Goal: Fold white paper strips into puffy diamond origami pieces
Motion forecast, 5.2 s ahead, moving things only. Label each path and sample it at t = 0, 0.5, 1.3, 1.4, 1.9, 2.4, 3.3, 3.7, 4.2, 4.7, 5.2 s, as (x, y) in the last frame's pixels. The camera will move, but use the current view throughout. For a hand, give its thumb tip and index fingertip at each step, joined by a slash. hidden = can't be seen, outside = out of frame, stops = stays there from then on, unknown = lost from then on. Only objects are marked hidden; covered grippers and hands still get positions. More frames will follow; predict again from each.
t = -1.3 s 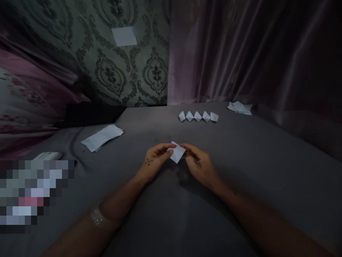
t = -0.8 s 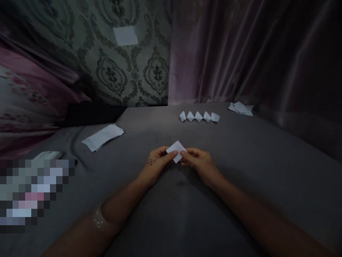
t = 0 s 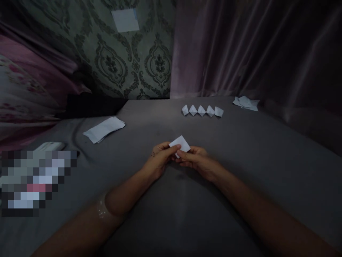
white folded origami paper: (180, 146) (181, 147) (178, 149) (179, 151) (176, 154) stops
left hand: (182, 146)/(179, 149) (179, 144)/(175, 152) (180, 143)/(177, 150) (181, 144)/(177, 151) (175, 148)/(174, 150) (171, 158)/(175, 157) (170, 152)/(171, 156) (171, 148)/(169, 154) (174, 152)/(173, 156) (173, 148)/(170, 156) (173, 149)/(169, 153)
right hand: (178, 151)/(176, 152) (179, 153)/(181, 154) (179, 147)/(180, 151) (182, 145)/(182, 148) (179, 150)/(179, 151) (185, 157)/(173, 156) (179, 153)/(176, 157) (179, 148)/(181, 154) (179, 153)/(179, 156) (179, 148)/(179, 154) (178, 150)/(182, 155)

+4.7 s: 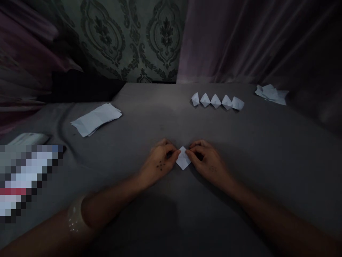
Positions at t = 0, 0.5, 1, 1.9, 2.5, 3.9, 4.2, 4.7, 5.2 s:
white folded origami paper: (183, 158) (183, 158) (182, 158) (185, 150) (185, 160) (184, 148) (182, 151) (182, 149) (182, 148)
left hand: (180, 150)/(177, 159) (181, 151)/(175, 156) (181, 156)/(177, 152) (184, 149)/(182, 147) (186, 148)/(182, 155) (177, 153)/(180, 152) (177, 158)/(178, 158) (177, 150)/(177, 154) (179, 147)/(174, 152)
right hand: (188, 151)/(187, 158) (187, 152)/(191, 159) (187, 157)/(189, 159) (191, 146)/(194, 144) (187, 149)/(184, 150) (194, 152)/(185, 151) (193, 157)/(182, 152) (189, 151)/(186, 156) (188, 148)/(189, 156)

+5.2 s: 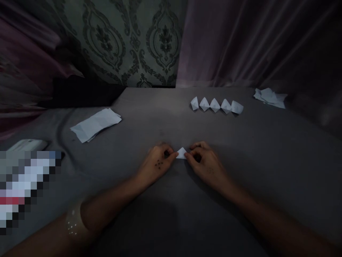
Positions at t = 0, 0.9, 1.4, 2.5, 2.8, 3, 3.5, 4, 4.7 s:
white folded origami paper: (182, 153) (182, 154) (185, 156) (179, 156) (182, 153) (181, 154) (186, 152) (190, 163) (183, 146)
left hand: (178, 153)/(174, 158) (176, 153)/(172, 157) (180, 160)/(184, 160) (170, 157)/(172, 160) (179, 154)/(177, 153) (179, 156)/(178, 156) (185, 156)/(183, 152) (191, 158)/(187, 158) (186, 151)/(182, 146)
right hand: (187, 153)/(189, 162) (186, 154)/(191, 160) (195, 153)/(189, 152) (187, 160)/(190, 166) (186, 156)/(188, 156) (185, 158)/(183, 152) (185, 157)/(189, 149) (189, 159)/(189, 163) (194, 163)/(186, 149)

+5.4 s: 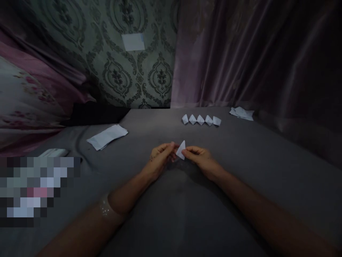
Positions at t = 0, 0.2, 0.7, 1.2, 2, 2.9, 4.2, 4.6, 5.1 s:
white folded origami paper: (181, 151) (180, 153) (183, 158) (182, 159) (181, 153) (178, 155) (176, 157) (179, 157) (179, 158)
left hand: (178, 146)/(180, 149) (181, 149)/(182, 155) (182, 157)/(181, 163) (183, 158)/(180, 159) (183, 153)/(176, 153) (178, 147)/(175, 152) (176, 148)/(176, 156) (181, 158)/(181, 154) (182, 157)/(181, 155)
right hand: (182, 151)/(180, 152) (182, 154)/(180, 155) (185, 160)/(183, 164) (184, 157)/(184, 160) (181, 152)/(187, 152) (176, 152)/(177, 162) (179, 155)/(176, 157) stops

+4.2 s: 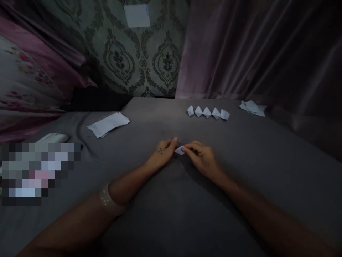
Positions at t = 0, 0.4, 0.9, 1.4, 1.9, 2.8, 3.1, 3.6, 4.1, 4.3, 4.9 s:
left hand: (180, 141)/(180, 149) (185, 151)/(185, 147) (186, 150)/(185, 148) (185, 153)/(183, 150) (182, 152)/(180, 150) (174, 152)/(178, 155) (174, 151)/(178, 154) (174, 151)/(178, 153) (175, 149)/(178, 152) (177, 150)/(179, 151) (178, 150)/(183, 143)
right hand: (183, 149)/(180, 151) (183, 149)/(181, 150) (184, 150)/(181, 152) (183, 151)/(182, 158) (186, 150)/(184, 157) (186, 153)/(185, 154) (188, 151)/(183, 148) (188, 152)/(179, 144) (189, 152)/(188, 152) stops

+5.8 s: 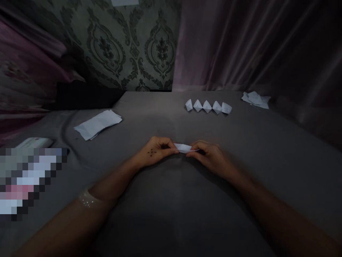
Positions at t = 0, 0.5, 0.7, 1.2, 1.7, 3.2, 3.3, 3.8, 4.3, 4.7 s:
white folded origami paper: (183, 148) (184, 151) (184, 152) (182, 148) (181, 150) (174, 148) (175, 144) (181, 141) (183, 149) (184, 154)
left hand: (179, 152)/(177, 153) (183, 152)/(175, 151) (182, 153)/(174, 150) (182, 145)/(179, 146) (182, 143)/(176, 151) (169, 130)/(165, 147) (167, 127)/(168, 143) (183, 143)/(180, 137) (181, 146)/(185, 143) (183, 151)/(187, 150)
right hand: (188, 154)/(189, 154) (188, 154)/(193, 155) (187, 154)/(194, 155) (186, 153)/(191, 147) (183, 156)/(183, 160) (173, 158)/(171, 164) (178, 155)/(175, 162) (181, 152)/(179, 150) (188, 146)/(183, 149) (186, 147)/(182, 144)

